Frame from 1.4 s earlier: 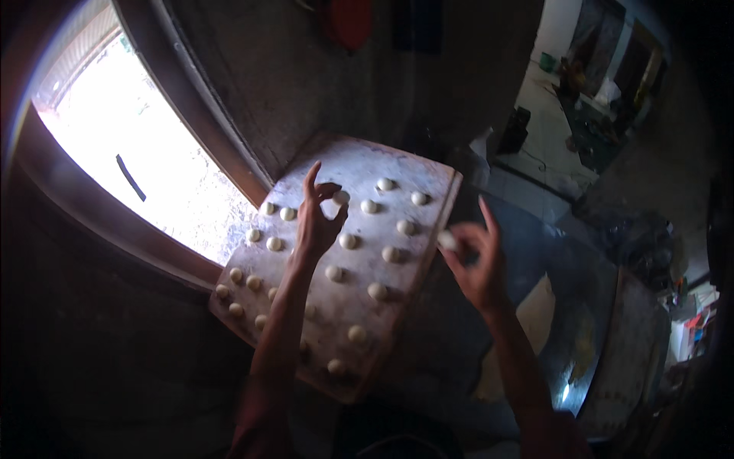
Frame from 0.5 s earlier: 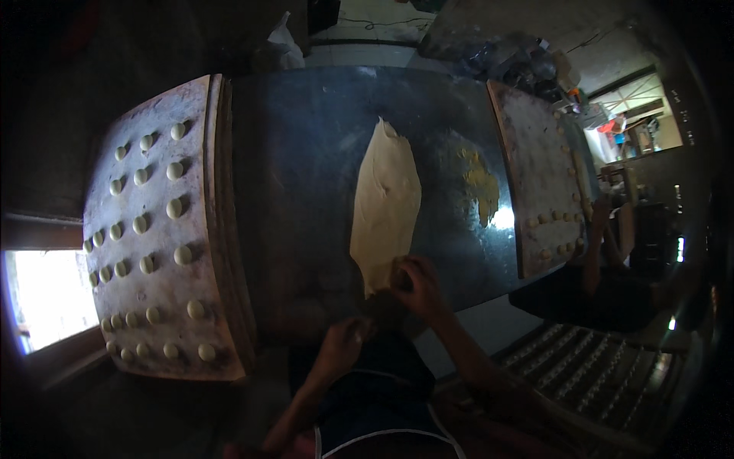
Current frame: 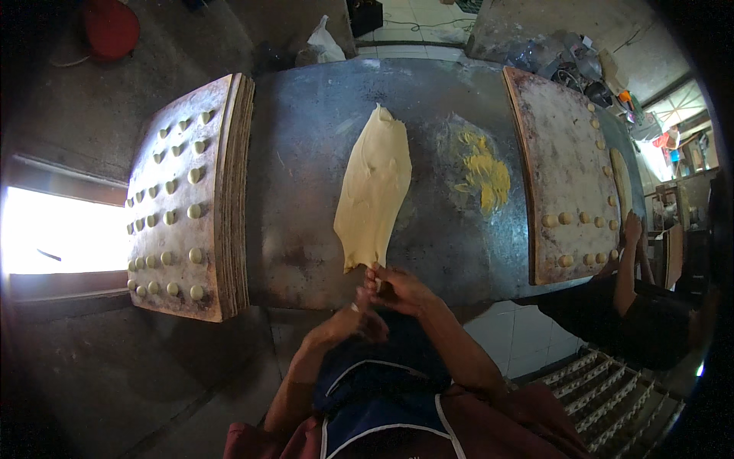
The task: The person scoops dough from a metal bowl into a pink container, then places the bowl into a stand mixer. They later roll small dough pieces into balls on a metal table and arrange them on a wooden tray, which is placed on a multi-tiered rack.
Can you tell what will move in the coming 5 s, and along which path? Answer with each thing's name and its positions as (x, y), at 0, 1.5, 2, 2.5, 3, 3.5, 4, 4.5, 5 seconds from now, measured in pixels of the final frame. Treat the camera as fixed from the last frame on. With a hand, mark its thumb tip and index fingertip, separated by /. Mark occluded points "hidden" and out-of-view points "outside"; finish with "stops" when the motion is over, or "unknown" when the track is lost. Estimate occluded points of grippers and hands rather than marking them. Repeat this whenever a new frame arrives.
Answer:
small dough ball: hidden (295, 249) (311, 254) (280, 266) (274, 267) (139, 180) (141, 169) stops
small dough ball: hidden (455, 256) (415, 258) (458, 262) (462, 278) (99, 146) (145, 150) stops
left hand: (371, 290)/(382, 304) (303, 246)/(294, 242) (316, 249)/(307, 245) (296, 258)/(286, 253) (276, 284)/(280, 273) (149, 172)/(124, 161) (225, 250)/(219, 222) (354, 284)/(352, 265) (359, 261)/(367, 268)
right hand: (375, 270)/(369, 285) (430, 251)/(439, 240) (412, 249)/(422, 238) (431, 259)/(439, 254) (445, 274)/(447, 264) (116, 143)/(102, 112) (361, 195)/(377, 169) (368, 264)/(354, 272) (357, 338)/(361, 334)

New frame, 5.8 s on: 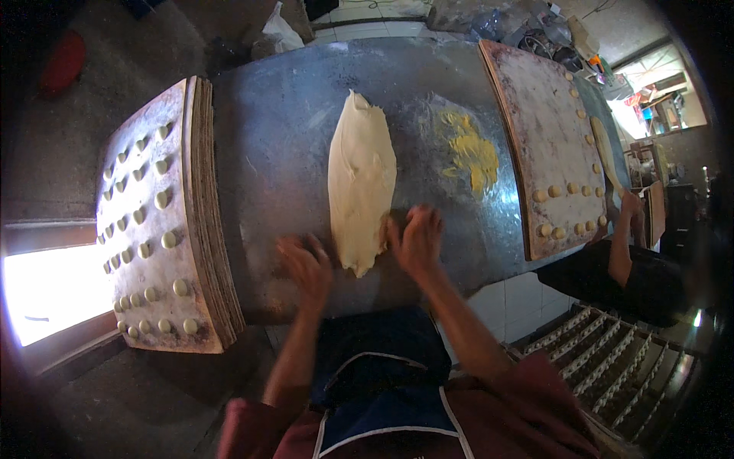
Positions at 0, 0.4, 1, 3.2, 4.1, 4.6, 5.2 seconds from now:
small dough ball: (305, 255) (329, 287) (298, 268) (99, 205) stops
small dough ball: (413, 235) (414, 259) (424, 241) (100, 183) stops
small dough ball: hidden hidden hidden hidden (395, 345) (333, 266) (299, 252)
small dough ball: hidden hidden hidden hidden (315, 282) (407, 252) (420, 234)
left hand: (310, 255)/(298, 249) (325, 271)/(315, 272) (302, 260)/(291, 258) (352, 290)/(344, 270) (382, 332)/(382, 329) (331, 256)/(314, 254) (305, 245)/(296, 244)
right hand: (400, 236)/(412, 223) (407, 243)/(419, 235) (422, 239)/(432, 230) (357, 268)/(344, 278) (320, 287)/(305, 272) (397, 250)/(409, 232) (413, 234)/(421, 224)

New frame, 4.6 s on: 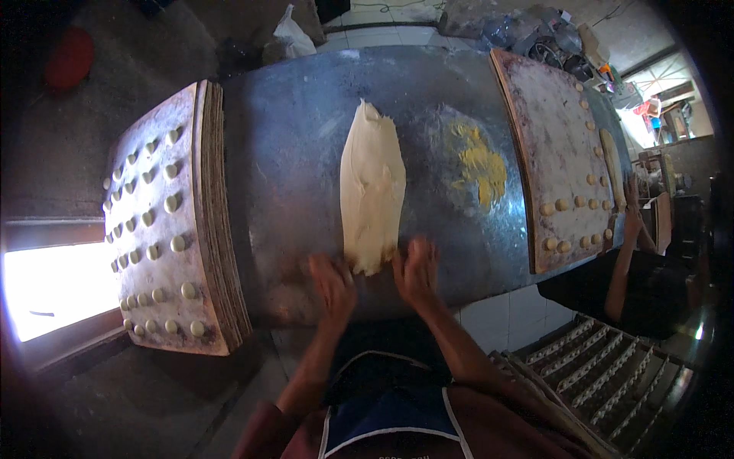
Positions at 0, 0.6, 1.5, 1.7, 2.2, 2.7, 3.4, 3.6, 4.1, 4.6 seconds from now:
small dough ball: (337, 275) (303, 261) (255, 258) (140, 153) (148, 125) stops
small dough ball: (411, 262) (424, 244) (453, 254) (251, 113) (172, 109) stops
small dough ball: hidden hidden hidden hidden hidden hidden hidden hidden (279, 256) (318, 282)
small dough ball: hidden hidden hidden hidden hidden hidden (389, 385) (328, 285) (430, 264) (414, 278)
left hand: (335, 266)/(318, 263) (309, 254)/(301, 254) (260, 266)/(255, 253) (151, 159)/(132, 140) (137, 165)/(121, 147) (355, 266)/(358, 246) (365, 270)/(369, 278) (370, 310)/(367, 303) (291, 259)/(279, 246) (315, 262)/(301, 257)
right hand: (401, 260)/(413, 243) (416, 245)/(424, 235) (443, 256)/(443, 246) (253, 126)/(238, 72) (240, 140)/(241, 96) (382, 288)/(372, 284) (383, 384)/(375, 376) (325, 297)/(321, 298) (423, 251)/(430, 242) (405, 264)/(414, 258)

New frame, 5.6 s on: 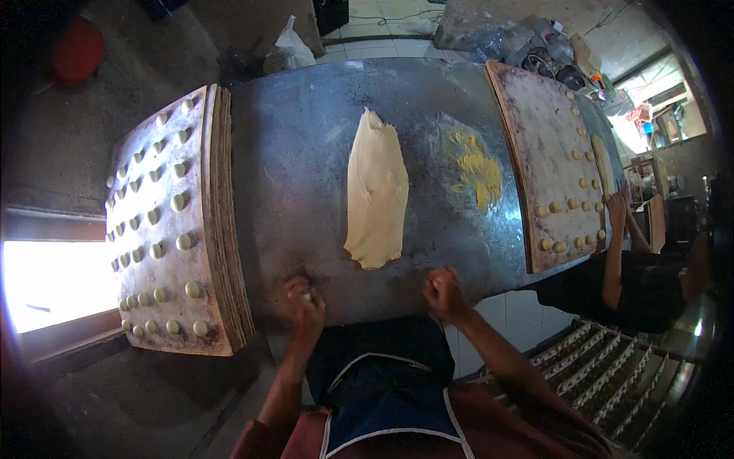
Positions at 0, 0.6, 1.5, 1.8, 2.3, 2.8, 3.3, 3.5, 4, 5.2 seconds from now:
small dough ball: (307, 297) (282, 301) (143, 133) stops
small dough ball: (437, 286) (467, 278) (128, 141) stops
small dough ball: hidden hidden hidden hidden hidden (402, 366) (339, 286) (438, 286) (416, 254) (455, 264)
small dough ball: hidden hidden hidden hidden hidden hidden (366, 354) (303, 297) (312, 256) (300, 278)
left hand: (309, 279)/(299, 274) (275, 305)/(271, 288) (125, 202)/(108, 182) (336, 292)/(339, 286) (373, 288)/(387, 299) (380, 269)/(390, 282) (371, 332)/(367, 322) (306, 288)/(300, 278) (317, 258)/(308, 259) (309, 285)/(302, 267)
right hand: (426, 274)/(434, 268) (458, 281)/(461, 268) (285, 193)/(296, 158) (397, 271)/(405, 249) (385, 296)/(378, 297) (399, 367)/(398, 362) (338, 287)/(339, 282) (415, 278)/(421, 271) (412, 254)/(421, 241) (445, 272)/(451, 265)

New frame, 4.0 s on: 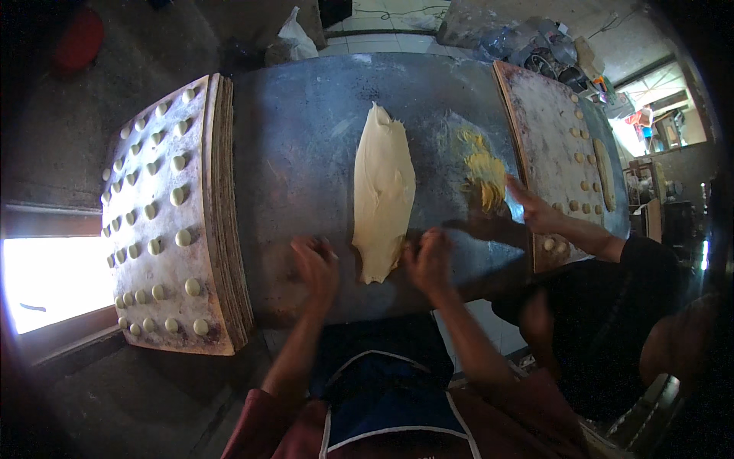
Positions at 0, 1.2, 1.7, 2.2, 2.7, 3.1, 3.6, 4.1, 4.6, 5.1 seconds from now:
wooden tray of dough balls: (158, 213) (158, 213) (158, 213) (158, 213) (170, 219) (165, 217) (213, 247) (358, 444) outside outside
small dough ball: (422, 252) (460, 263) (121, 122) (113, 147) (113, 147) (113, 147) (113, 147) (113, 147) hidden hidden
small dough ball: (317, 252) (305, 275) (299, 278) (292, 281) (284, 285) (284, 285) hidden hidden hidden hidden
left hand: (322, 254)/(314, 255) (314, 282)/(307, 264) (297, 325)/(290, 298) (146, 352)/(137, 340) (131, 307)/(128, 302) (131, 299)/(126, 290) (181, 252)/(187, 233) (286, 321)/(312, 311) (393, 411)/(412, 412) (485, 451)/(489, 451)
right hand: (418, 253)/(428, 240) (450, 271)/(457, 264) (142, 125)/(122, 86) (134, 146)/(120, 116) (240, 313)/(250, 302) (247, 291)/(248, 287) (243, 386)/(257, 372) outside outside outside

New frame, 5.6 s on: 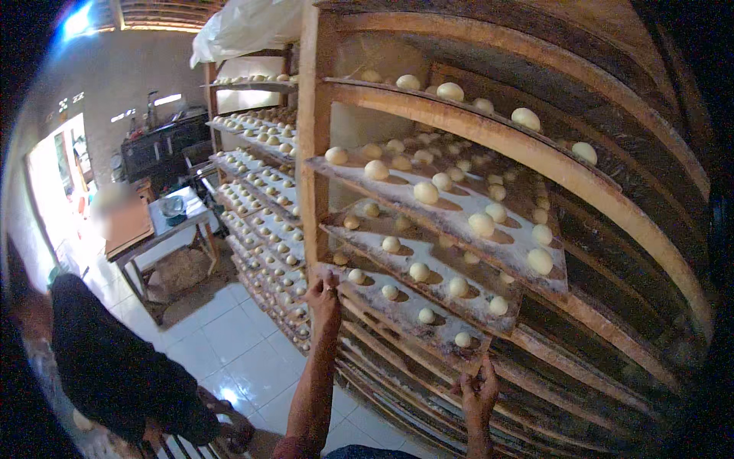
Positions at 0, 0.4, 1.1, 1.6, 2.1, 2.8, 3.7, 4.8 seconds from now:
wooden tray of dough balls: (407, 301) (388, 277) hidden hidden hidden hidden hidden hidden
left hand: (327, 272)/(334, 279) (329, 344)/(337, 344) unknown
right hand: (465, 373)/(484, 352) (398, 408)/(404, 390) outside unknown

